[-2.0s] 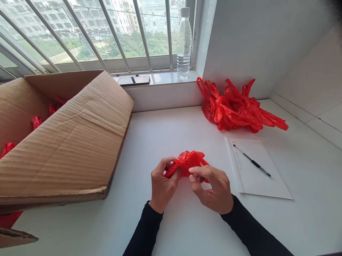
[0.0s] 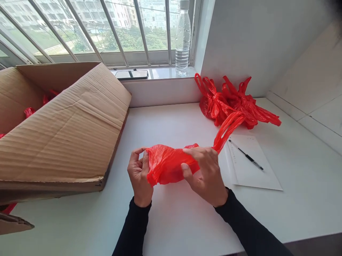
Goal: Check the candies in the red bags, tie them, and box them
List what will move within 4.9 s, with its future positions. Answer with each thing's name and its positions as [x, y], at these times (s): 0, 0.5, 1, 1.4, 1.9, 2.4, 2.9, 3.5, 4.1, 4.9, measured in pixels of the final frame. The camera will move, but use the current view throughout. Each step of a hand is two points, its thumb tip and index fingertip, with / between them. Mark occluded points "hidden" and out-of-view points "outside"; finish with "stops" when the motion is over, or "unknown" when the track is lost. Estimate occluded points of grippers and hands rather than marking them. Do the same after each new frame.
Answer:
red plastic bag of candies: [171, 164] [180, 156] [180, 150] [175, 151] [178, 157] [173, 152] [181, 152] [179, 159] [180, 162] [179, 165]
dark red candy packet: hidden hidden hidden hidden hidden hidden [181, 151] [182, 149] [170, 148] [170, 148]
left hand: [148, 153]/[150, 155] [174, 159]/[161, 141] [178, 167]/[185, 164] [171, 164]/[179, 153] [167, 164]/[167, 169] [157, 159]/[172, 160] [170, 158]/[171, 150] [172, 157]/[173, 150] [176, 167]/[179, 157] [167, 160]/[172, 157]
right hand: [190, 168]/[187, 160] [186, 167]/[185, 172] [186, 164]/[183, 154] [188, 164]/[181, 157] [193, 160]/[190, 151] [186, 159]/[179, 159] [191, 153]/[188, 146] [188, 149]/[186, 148] [188, 170]/[181, 159] [191, 173]/[184, 164]

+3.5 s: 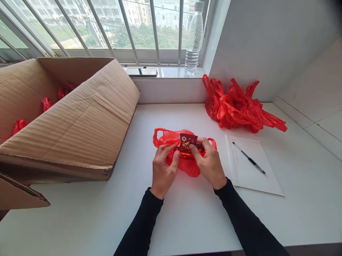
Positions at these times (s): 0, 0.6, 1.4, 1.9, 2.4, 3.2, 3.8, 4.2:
red plastic bag of candies: [183, 153] [183, 157] [182, 160] [184, 157] [185, 159] [180, 155] [205, 212] [218, 249]
dark red candy packet: [188, 142] [177, 140] [177, 140] [177, 140] [177, 140] [177, 140] hidden hidden
left hand: [176, 151]/[177, 144] [179, 161]/[183, 152] [171, 153]/[176, 152] [182, 156]/[182, 154] [181, 159]/[186, 154] [162, 145]/[150, 134] [200, 180]/[197, 189] outside/[225, 185]
right hand: [193, 144]/[191, 143] [190, 165]/[184, 154] [193, 168]/[187, 159] [193, 160]/[189, 151] [198, 165]/[191, 151] [207, 151]/[211, 138] [228, 183]/[225, 151] [221, 207]/[213, 203]

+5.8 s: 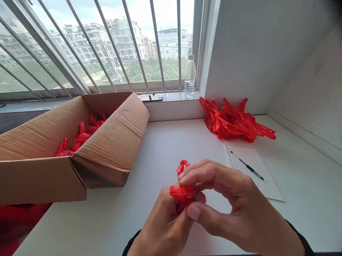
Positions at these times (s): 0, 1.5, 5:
red plastic bag of candies: [186, 192] [182, 201] [89, 156]
left hand: [208, 204]/[199, 212] [174, 186]/[182, 175] [83, 159]/[98, 152]
right hand: [192, 196]/[185, 182] [188, 170]/[186, 175] unknown

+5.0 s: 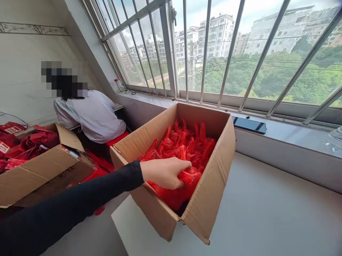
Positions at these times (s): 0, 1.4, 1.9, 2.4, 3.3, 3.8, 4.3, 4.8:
red plastic bag of candies: outside outside outside outside outside [307, 247] outside outside

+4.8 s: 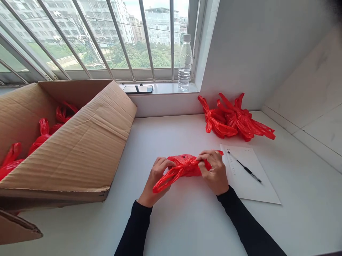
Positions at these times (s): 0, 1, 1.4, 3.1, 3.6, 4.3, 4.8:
red plastic bag of candies: [185, 166] [188, 172] [180, 170] [184, 181] [181, 191] [185, 189] [195, 188]
left hand: [173, 169]/[175, 171] [181, 169]/[184, 162] [163, 163]/[161, 147] [163, 188]/[155, 186] [162, 200]/[155, 187] [163, 208]/[150, 173] [154, 183]/[164, 175]
right hand: [203, 160]/[198, 161] [194, 170]/[194, 168] [207, 163]/[208, 157] [186, 174]/[185, 168] [183, 181]/[180, 191] [202, 190]/[191, 177] [245, 179]/[243, 166]

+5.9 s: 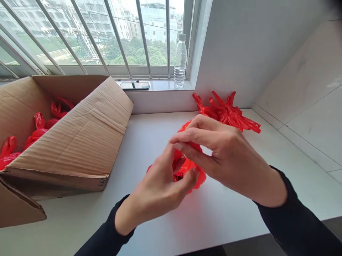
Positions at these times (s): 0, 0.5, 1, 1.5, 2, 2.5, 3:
red plastic bag of candies: [186, 167] [177, 171] [179, 173] [180, 170] [178, 176] [176, 178] [178, 180]
left hand: [193, 161]/[192, 157] [178, 144]/[179, 156] [162, 158]/[179, 150] [164, 156]/[177, 140] [159, 172]/[168, 160] [149, 184]/[159, 178] [155, 175]/[162, 184]
right hand: [182, 145]/[172, 147] [187, 148]/[187, 153] [177, 151]/[171, 153] [184, 140]/[183, 146] [191, 148]/[190, 154] [206, 149]/[204, 152] [200, 156]/[199, 165]

